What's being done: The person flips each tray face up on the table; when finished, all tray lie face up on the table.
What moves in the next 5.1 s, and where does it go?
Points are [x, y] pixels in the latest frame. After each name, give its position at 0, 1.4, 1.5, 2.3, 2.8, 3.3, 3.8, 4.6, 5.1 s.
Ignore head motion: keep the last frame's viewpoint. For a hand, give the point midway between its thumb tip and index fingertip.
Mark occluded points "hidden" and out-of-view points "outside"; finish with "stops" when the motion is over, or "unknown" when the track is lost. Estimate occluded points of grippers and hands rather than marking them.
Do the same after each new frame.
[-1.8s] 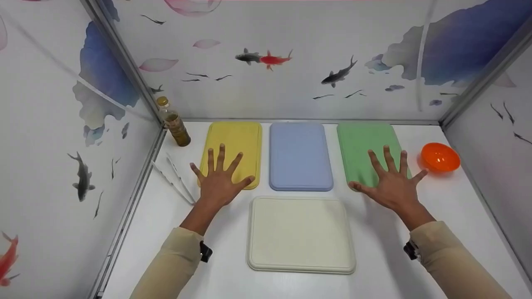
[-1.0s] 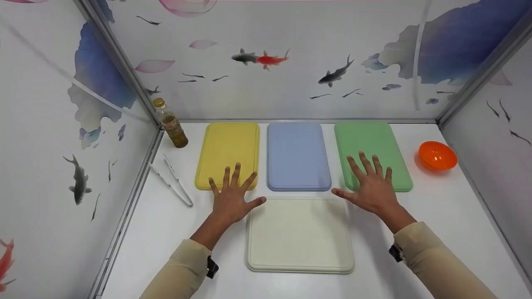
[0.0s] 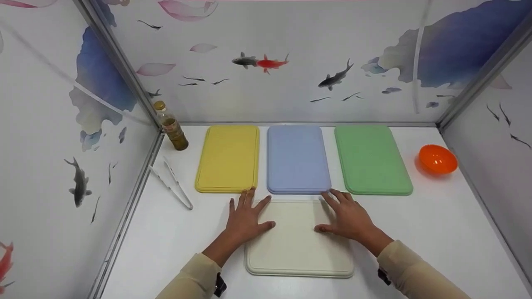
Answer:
cream tray: [299, 237] [299, 234] [299, 235] [296, 229] [293, 226] [289, 223] [286, 219] [287, 215] [290, 213]
left hand: [275, 210] [269, 203] [268, 204] [264, 195] [266, 189] [265, 184] [266, 178] [277, 174] [282, 172]
right hand: [323, 210] [322, 209] [322, 209] [324, 207] [321, 207] [316, 207] [312, 205] [306, 204] [305, 204]

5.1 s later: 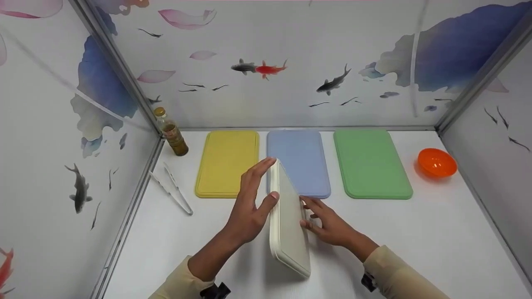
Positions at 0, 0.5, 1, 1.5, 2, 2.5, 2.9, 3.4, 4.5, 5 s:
cream tray: [289, 218] [292, 216] [294, 215] [298, 216] [304, 217] [309, 217] [311, 217] [313, 216] [318, 217] [321, 217]
left hand: [280, 177] [286, 175] [290, 175] [293, 176] [300, 179] [306, 182] [309, 185] [302, 188] [305, 197] [305, 198]
right hand: [304, 209] [302, 209] [301, 200] [301, 171] [298, 162] [301, 163] [303, 163] [306, 163] [318, 165] [328, 166]

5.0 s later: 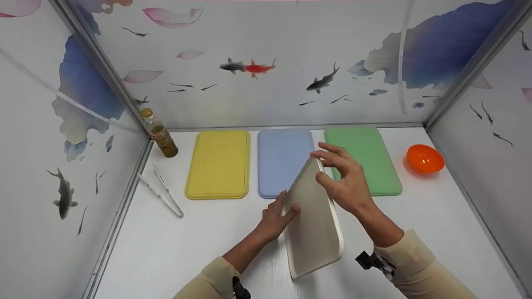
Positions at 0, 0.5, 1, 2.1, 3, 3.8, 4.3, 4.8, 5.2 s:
cream tray: [313, 216] [313, 215] [306, 213] [295, 218] [292, 236] stops
left hand: [296, 197] [288, 192] [282, 191] [275, 195] [276, 216] [275, 219] [275, 219] [275, 219] [269, 209]
right hand: [318, 164] [332, 161] [330, 163] [320, 189] [318, 210] [318, 213] stops

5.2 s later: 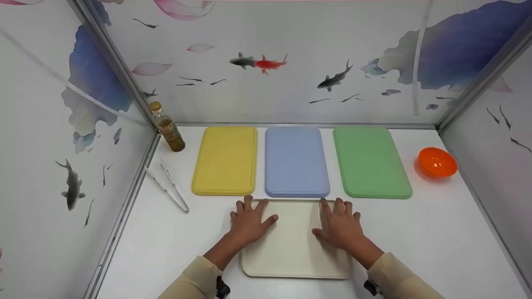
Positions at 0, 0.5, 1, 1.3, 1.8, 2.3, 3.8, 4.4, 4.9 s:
yellow tray: [226, 159] [226, 159] [226, 159] [226, 159] [227, 159] [225, 155] [224, 142] [227, 139] [230, 138]
left hand: [275, 208] [245, 182] [221, 172] [213, 173] [211, 170] [207, 165] [213, 149] [216, 150] [223, 152]
right hand: [321, 214] [290, 192] [260, 184] [249, 186] [246, 188] [246, 188] [237, 187] [233, 164] [224, 141]

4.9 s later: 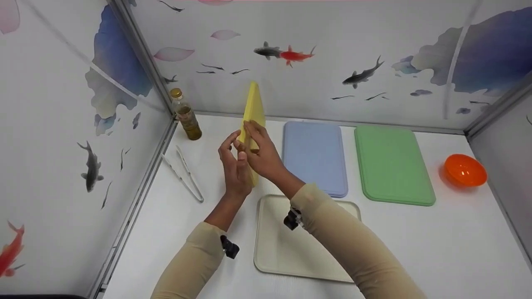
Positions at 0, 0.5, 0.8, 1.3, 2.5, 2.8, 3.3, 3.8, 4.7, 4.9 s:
yellow tray: [253, 131] [255, 132] [257, 131] [261, 132] [265, 130] [262, 132] [255, 134] [247, 138] [240, 150] [240, 152]
left hand: [244, 144] [246, 146] [246, 144] [259, 141] [267, 152] [264, 153] [257, 154] [247, 154] [237, 157] [240, 161]
right hand: [245, 133] [246, 136] [249, 136] [255, 135] [270, 135] [270, 137] [259, 154] [260, 161] [257, 169] [256, 171]

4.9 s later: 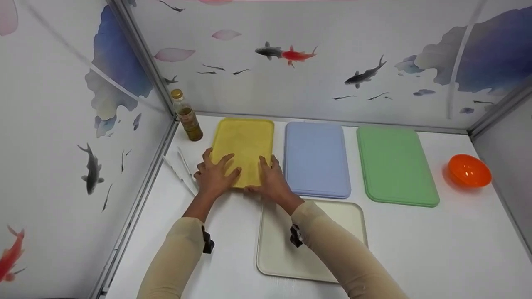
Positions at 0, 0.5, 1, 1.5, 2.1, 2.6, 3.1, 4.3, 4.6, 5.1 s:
left hand: [241, 162] [242, 168] [241, 170] [241, 172] [250, 163] [279, 159] [297, 165] [306, 172] [306, 170] [305, 162]
right hand: [257, 172] [257, 174] [257, 175] [258, 177] [265, 172] [300, 164] [332, 169] [336, 173] [336, 172] [333, 170]

